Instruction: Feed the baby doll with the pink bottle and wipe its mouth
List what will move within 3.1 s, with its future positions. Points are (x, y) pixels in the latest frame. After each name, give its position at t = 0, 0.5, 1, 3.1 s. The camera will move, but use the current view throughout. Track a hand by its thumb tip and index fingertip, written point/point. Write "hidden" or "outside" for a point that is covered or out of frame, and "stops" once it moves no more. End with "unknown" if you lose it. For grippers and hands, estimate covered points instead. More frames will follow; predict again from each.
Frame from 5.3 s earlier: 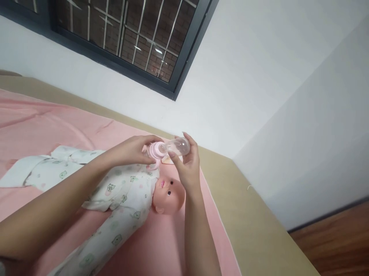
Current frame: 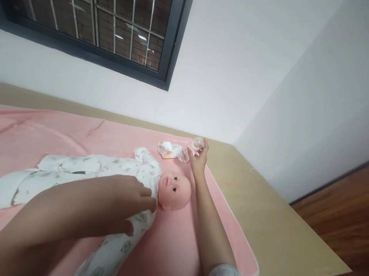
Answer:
pink baby bottle: (190, 152) (165, 147) (158, 149) hidden
clear bottle cap: (198, 144) (178, 136) (174, 142) hidden
left hand: (128, 223)/(144, 221) (165, 161)/(164, 133) (160, 160)/(165, 136) unknown
right hand: (189, 149)/(204, 139) (165, 149)/(186, 124) (159, 152)/(180, 127) (189, 163)/(197, 160)

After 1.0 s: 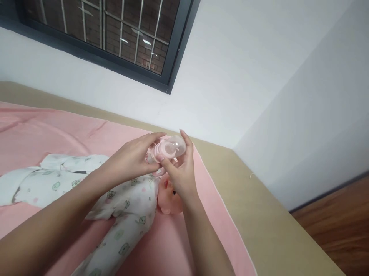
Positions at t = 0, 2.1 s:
right hand: (161, 155)/(182, 131) (188, 166)/(196, 164)

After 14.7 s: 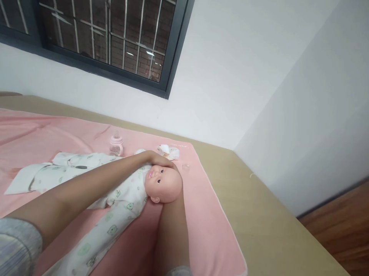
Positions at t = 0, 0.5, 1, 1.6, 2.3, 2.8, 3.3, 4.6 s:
baby doll in white pajamas: (112, 192) (105, 178) (97, 165) stops
white tissue: (165, 149) (165, 149) (165, 149) (165, 149) (151, 155) (152, 178) (153, 179) (156, 174)

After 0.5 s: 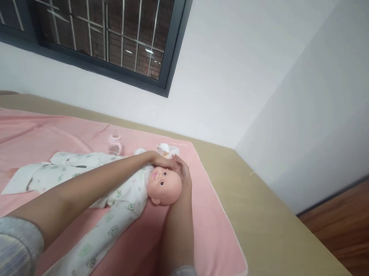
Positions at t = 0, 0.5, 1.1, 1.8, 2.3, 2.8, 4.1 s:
baby doll in white pajamas: (103, 178) (95, 164) stops
white tissue: (164, 147) (164, 147) (164, 147) (151, 154) (152, 178) (153, 179) (156, 173)

